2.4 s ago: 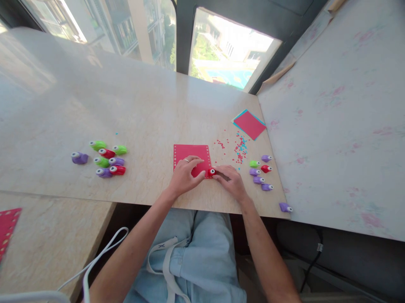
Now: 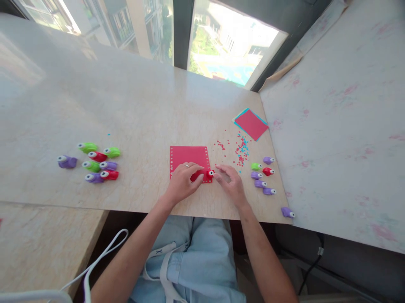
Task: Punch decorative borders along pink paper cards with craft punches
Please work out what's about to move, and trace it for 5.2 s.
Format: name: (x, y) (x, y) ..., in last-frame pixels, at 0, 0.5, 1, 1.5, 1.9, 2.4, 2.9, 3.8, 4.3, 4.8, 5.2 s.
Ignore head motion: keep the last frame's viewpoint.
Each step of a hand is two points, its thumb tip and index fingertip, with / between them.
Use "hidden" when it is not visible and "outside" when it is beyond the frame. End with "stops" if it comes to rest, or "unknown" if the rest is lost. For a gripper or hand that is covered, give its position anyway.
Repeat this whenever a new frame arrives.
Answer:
red craft punch: (210, 174) (209, 175) (209, 174) (209, 175) (208, 174) (209, 175) (211, 173) (227, 170) (183, 156) (139, 162) (120, 159)
left hand: (202, 174)/(204, 171) (201, 174)/(204, 171) (202, 173)/(203, 172) (201, 173)/(203, 172) (201, 173)/(203, 172) (201, 174)/(204, 173) (206, 180)/(206, 171) stops
right hand: (215, 174)/(215, 167) (212, 169)/(222, 176) (211, 170)/(222, 177) (210, 170)/(222, 177) (210, 171)/(221, 176) (211, 169)/(221, 175) (206, 178)/(208, 172) (225, 173)/(225, 169) (175, 161)/(178, 157) (134, 168)/(141, 165) (129, 166)/(121, 158)

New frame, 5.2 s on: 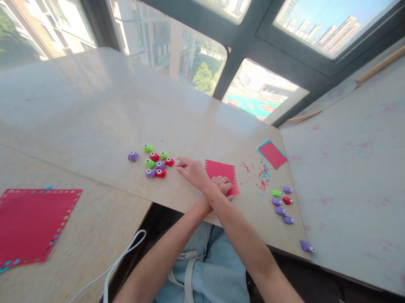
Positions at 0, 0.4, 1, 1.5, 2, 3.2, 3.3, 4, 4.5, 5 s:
purple craft punch: (277, 202) (277, 202) (277, 202) (277, 202) (277, 202) (263, 202) (261, 200) (239, 191) stops
right hand: (178, 168)/(173, 160) (223, 178)/(218, 173) (237, 194)/(242, 183) (256, 204)/(260, 194) (276, 204)/(283, 197) (269, 205)/(266, 199) (266, 204)/(264, 197) (241, 195)/(239, 186) (243, 195)/(240, 188) (245, 196)/(241, 188)

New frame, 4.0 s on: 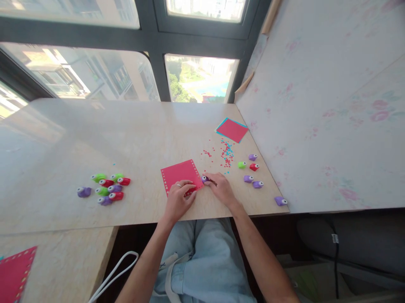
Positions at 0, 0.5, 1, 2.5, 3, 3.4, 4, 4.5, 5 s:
right hand: (206, 182)/(201, 175) (207, 182)/(201, 177) (209, 182)/(203, 176) (206, 184)/(200, 178) (203, 186)/(199, 179) (203, 184)/(200, 177) (201, 181)/(210, 184) stops

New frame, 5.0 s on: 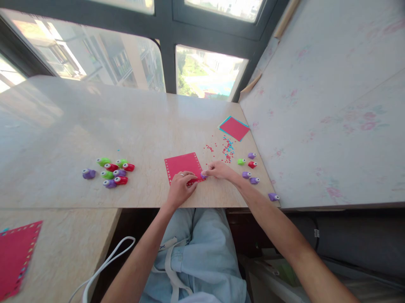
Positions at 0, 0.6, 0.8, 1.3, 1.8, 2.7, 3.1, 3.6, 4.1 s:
purple craft punch: (204, 174) (205, 173) (209, 171) (211, 170) (211, 169) (212, 168) (220, 165) (206, 167) (150, 180)
right hand: (202, 173)/(214, 175) (203, 176)/(204, 169) (208, 174)/(206, 169) (211, 172)/(210, 166) (211, 171)/(209, 165) (211, 170)/(212, 166) (219, 167)/(221, 163) (203, 171)/(207, 166) (149, 180)/(142, 180)

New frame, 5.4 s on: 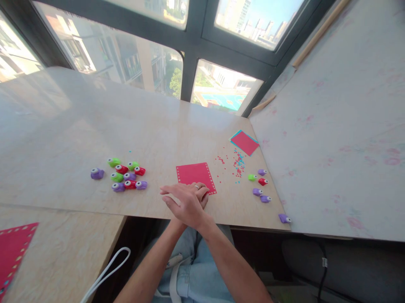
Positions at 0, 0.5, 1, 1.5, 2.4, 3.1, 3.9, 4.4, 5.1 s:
pink card with punched border: hidden (196, 179) (196, 178) (206, 176) (216, 176) (213, 189) (216, 191) (214, 189) (213, 188)
purple craft punch: (258, 192) (258, 192) (258, 192) (258, 192) (258, 192) (258, 192) (255, 191) (238, 191) (231, 178)
right hand: (159, 199)/(153, 190) (216, 191)/(220, 181) (223, 189)/(223, 184) (222, 186)/(220, 182) (226, 186)/(226, 180) (251, 202)/(248, 196) (253, 195)/(255, 188) (234, 189)/(232, 186) (233, 183)/(229, 174)

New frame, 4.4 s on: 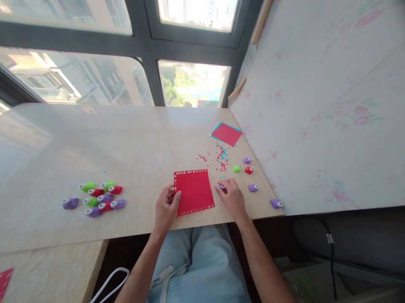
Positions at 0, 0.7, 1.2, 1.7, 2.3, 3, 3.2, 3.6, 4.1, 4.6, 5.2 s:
purple craft punch: (222, 187) (213, 176) stops
right hand: (217, 186)/(216, 183) (216, 180)/(211, 172) stops

